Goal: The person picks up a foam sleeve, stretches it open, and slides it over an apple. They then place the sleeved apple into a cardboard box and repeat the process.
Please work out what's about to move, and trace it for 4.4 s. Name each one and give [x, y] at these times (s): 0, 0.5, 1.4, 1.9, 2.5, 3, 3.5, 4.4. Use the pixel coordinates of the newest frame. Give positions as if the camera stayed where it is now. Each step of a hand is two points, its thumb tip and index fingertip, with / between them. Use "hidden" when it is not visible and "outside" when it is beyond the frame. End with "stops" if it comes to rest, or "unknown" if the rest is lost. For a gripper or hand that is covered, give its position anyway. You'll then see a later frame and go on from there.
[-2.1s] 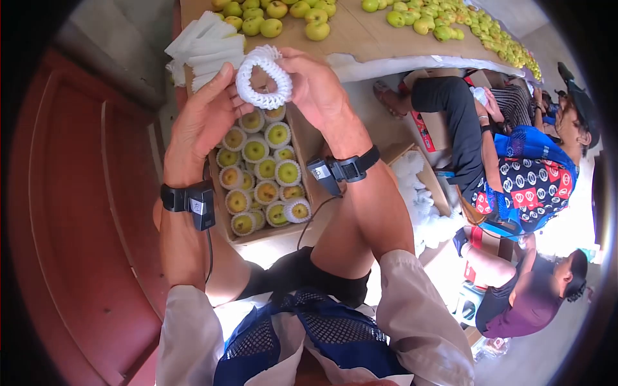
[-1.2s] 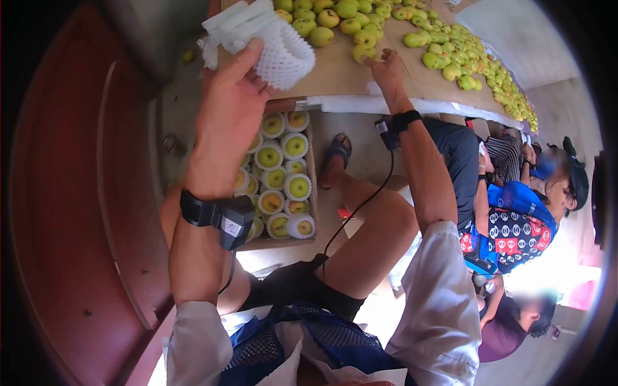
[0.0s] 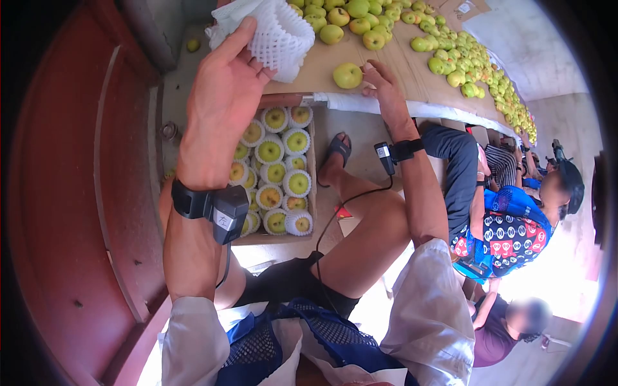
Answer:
white foam net sleeve: [282, 39] [260, 41] [223, 55] [234, 55] [237, 53] [252, 52] [257, 52] [269, 58]
yellow-green apple: [374, 40] [371, 39] [383, 83] stops
green apple: hidden hidden hidden [373, 31] [379, 44] [381, 65] stops
green apple: hidden hidden hidden hidden [370, 21] [369, 28] [379, 36] [370, 42]
left hand: [244, 23]/[260, 16] [224, 30]/[244, 21] [202, 49]/[211, 32] [208, 51]/[220, 34] [210, 49]/[222, 35] [221, 43]/[236, 36] [224, 42]/[243, 35] [240, 43]/[257, 43]
right hand: [368, 67]/[367, 64] [375, 36]/[384, 31] [350, 16]/[359, 10] [365, 31]/[372, 23] [371, 45]/[380, 33] [361, 33]/[374, 25] [369, 32]/[384, 33] [362, 39]/[369, 37]

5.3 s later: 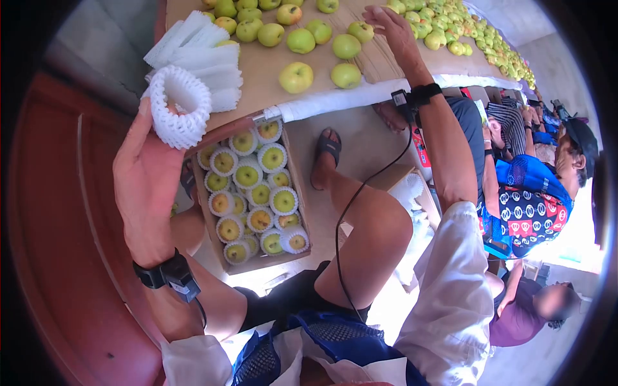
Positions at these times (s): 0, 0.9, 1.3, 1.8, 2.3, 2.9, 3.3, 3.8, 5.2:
white foam net sleeve: [180, 106] [132, 110] [128, 95] [123, 95] [133, 84] [130, 81] [125, 102] [124, 111] [129, 127]
blemished yellow apple: hidden hidden hidden outside outside [318, 7] [313, 3] outside [257, 59]
left hand: [139, 106]/[163, 86] [103, 109]/[120, 104] [101, 95]/[117, 91] [88, 96]/[109, 94] [105, 84]/[120, 79] [103, 82]/[119, 74] [90, 103]/[110, 97] [88, 109]/[108, 105] [95, 135]/[113, 108]
right hand: [376, 12]/[366, 11] outside outside outside outside [313, 2]/[305, 2] outside outside [241, 53]/[256, 43]

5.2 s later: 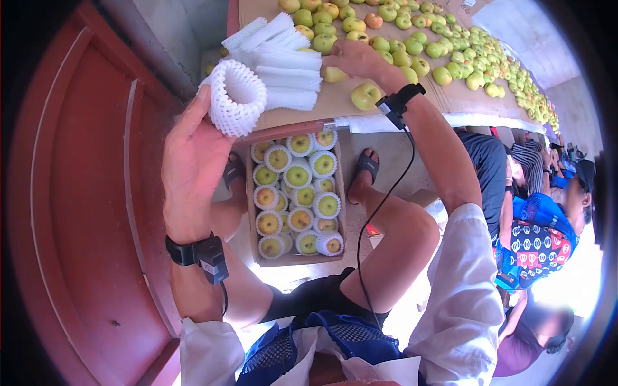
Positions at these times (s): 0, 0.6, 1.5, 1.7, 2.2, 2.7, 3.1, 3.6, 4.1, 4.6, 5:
white foam net sleeve: [236, 96] [261, 93] [323, 136] [344, 121] [373, 107] [366, 96] [364, 100] [369, 109] [373, 115] [372, 116] [376, 119]
large yellow apple: [366, 96] [366, 96] [366, 96] [366, 96] [366, 96] [366, 92] [364, 96] [370, 104] [372, 108] stops
left hand: [198, 92]/[218, 73] [228, 83]/[250, 66] [309, 124]/[326, 120] [326, 112]/[339, 106] [357, 94]/[364, 92] [351, 85]/[350, 91] [350, 88]/[350, 94] [351, 96]/[352, 102] [351, 105]/[353, 107] [349, 109]/[351, 109] [353, 113]/[355, 113]
right hand: [326, 63]/[336, 57] [342, 52]/[342, 72] [349, 120]/[332, 125] [373, 104]/[356, 103] [393, 87]/[380, 88] [379, 79]/[379, 82] [380, 82]/[378, 85] [386, 89]/[382, 93] [391, 93]/[387, 97] [391, 92]/[384, 97] [397, 94]/[385, 98]

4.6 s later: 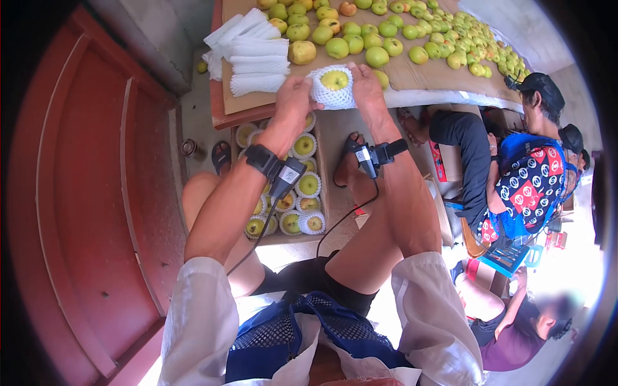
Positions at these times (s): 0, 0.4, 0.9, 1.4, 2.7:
white foam net sleeve: [333, 86] [336, 87] [338, 87] [338, 90] [278, 83]
large yellow apple: [334, 81] [337, 82] [337, 83] [336, 87] [277, 78]
left hand: [309, 80]/[312, 81] [312, 82]/[315, 83] [314, 81]/[322, 84] [329, 75]/[335, 79] [261, 58]/[268, 72]
right hand: [349, 64]/[346, 71] [352, 63]/[344, 70] [351, 60]/[345, 67] [353, 59]/[348, 63] [299, 76]/[299, 63]

